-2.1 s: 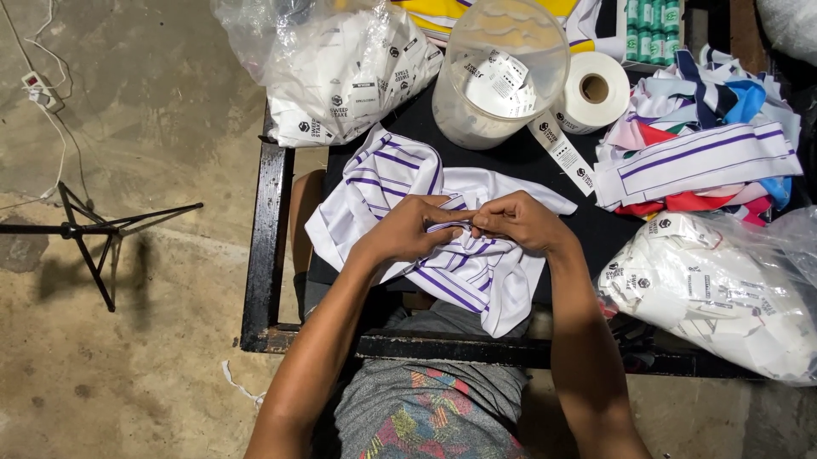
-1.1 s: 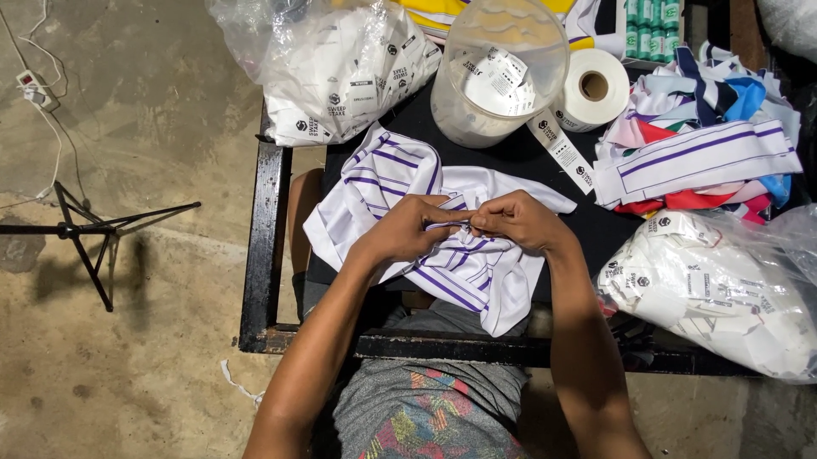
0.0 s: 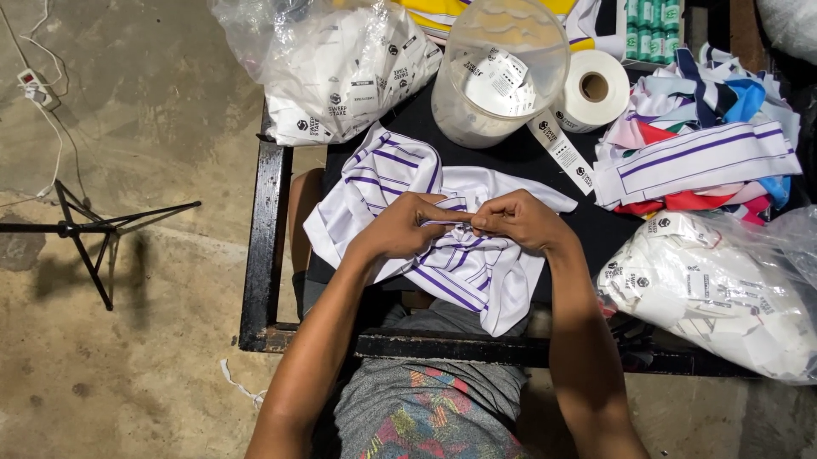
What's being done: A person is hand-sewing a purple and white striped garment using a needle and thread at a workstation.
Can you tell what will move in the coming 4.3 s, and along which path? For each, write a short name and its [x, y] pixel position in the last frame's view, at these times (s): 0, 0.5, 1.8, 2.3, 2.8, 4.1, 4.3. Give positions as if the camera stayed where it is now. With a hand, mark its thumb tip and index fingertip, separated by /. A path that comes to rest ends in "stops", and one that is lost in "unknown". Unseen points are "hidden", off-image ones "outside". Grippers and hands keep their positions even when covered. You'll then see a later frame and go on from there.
small thread snips: hidden [472, 223] [502, 207] [492, 215] stops
left hand: [449, 228]/[471, 214] [459, 233]/[473, 208] [449, 215]/[460, 209] [459, 227]/[465, 213] [458, 229]/[462, 216] [461, 242]/[471, 222] [460, 242]/[472, 221]
right hand: [472, 223]/[476, 237] [475, 215]/[477, 236] [504, 199]/[491, 208] [486, 220]/[478, 218] [485, 224]/[478, 224] [476, 230]/[472, 233] [474, 230]/[471, 233]

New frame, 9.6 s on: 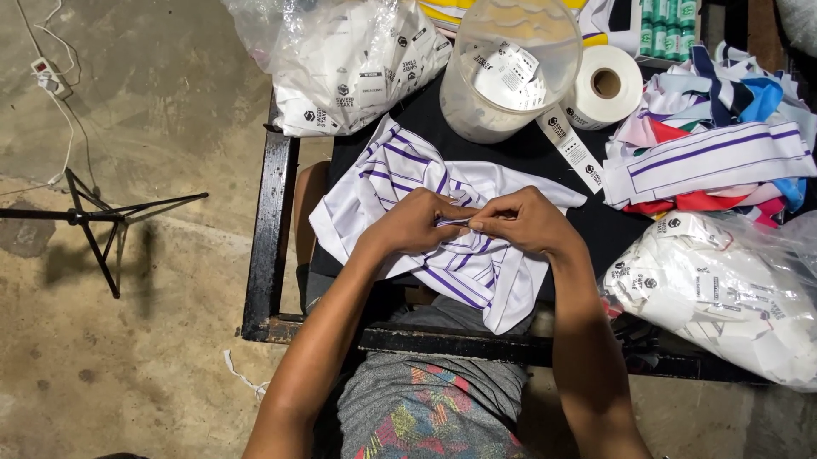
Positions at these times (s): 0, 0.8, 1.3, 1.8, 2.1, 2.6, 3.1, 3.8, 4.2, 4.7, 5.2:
left hand: [466, 233]/[483, 216] [467, 231]/[483, 215] [466, 230]/[482, 214] [465, 229]/[484, 212] [469, 233]/[483, 189] [457, 218]/[467, 199] [459, 221]/[468, 200] [456, 227]/[470, 206] [461, 236]/[473, 213] stops
right hand: [472, 227]/[470, 229] [472, 225]/[470, 228] [476, 224]/[474, 230] [471, 224]/[472, 229] [482, 218]/[484, 225] [484, 221]/[482, 224] [482, 214]/[476, 209] [480, 219]/[476, 219] [473, 224]/[472, 230] [474, 223]/[478, 235] [473, 226]/[479, 235]

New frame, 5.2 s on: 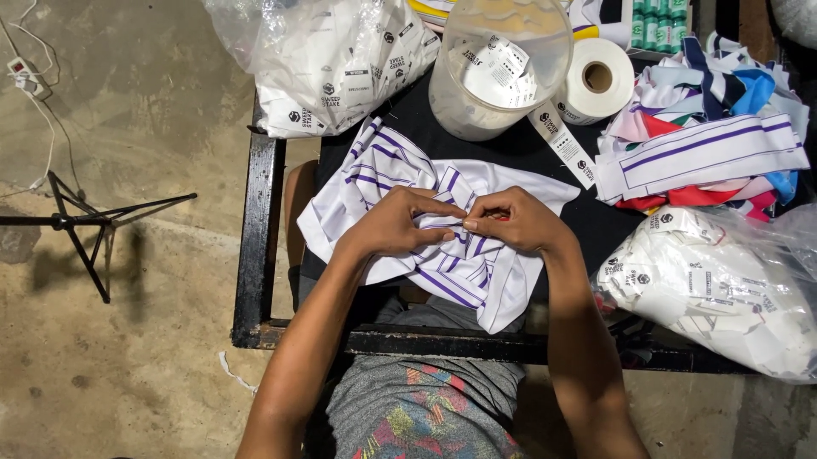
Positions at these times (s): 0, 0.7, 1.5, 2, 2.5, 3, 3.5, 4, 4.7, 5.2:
left hand: [453, 238]/[468, 217] [452, 233]/[465, 214] [450, 230]/[463, 213] [452, 229]/[465, 215] [451, 227]/[465, 218] [451, 229]/[465, 219] [450, 228]/[464, 219] [450, 228]/[465, 215] [451, 227]/[466, 204] [457, 222]/[467, 163]
right hand: [465, 227]/[471, 236] [465, 226]/[470, 234] [466, 224]/[470, 233] [465, 224]/[470, 233] [469, 222]/[472, 231] [466, 224]/[471, 233] [465, 225]/[472, 234] [471, 224]/[476, 231] [476, 219]/[477, 228] [469, 216]/[467, 199]

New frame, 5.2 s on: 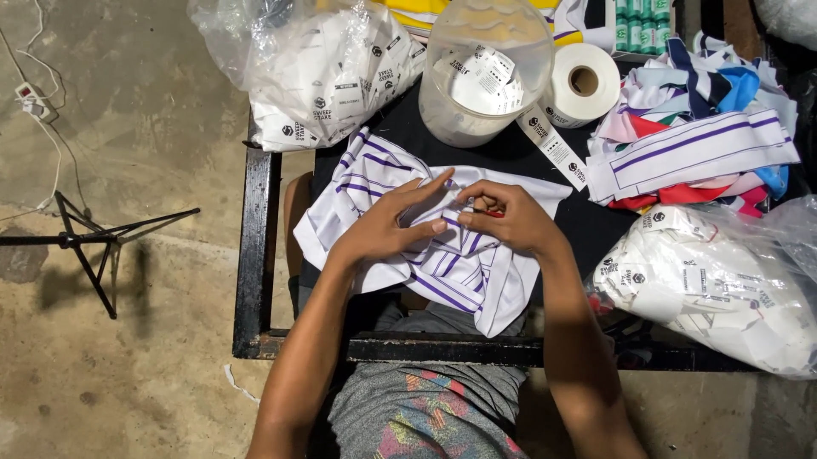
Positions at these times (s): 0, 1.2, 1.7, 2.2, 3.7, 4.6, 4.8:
small thread snips: [485, 212] [502, 201] [491, 204] [482, 221] [475, 223] [480, 224] [483, 223]
left hand: [446, 228]/[454, 169] [455, 230]/[435, 214] [437, 212]/[427, 188] [432, 223]/[439, 215] [442, 225]/[444, 204] [448, 235]/[451, 212] [448, 234]/[451, 211]
right hand: [460, 221]/[457, 205] [470, 219]/[468, 221] [462, 227]/[467, 230] [456, 238]/[456, 238] [458, 229]/[448, 220] [453, 227]/[450, 232] [455, 226]/[452, 232]

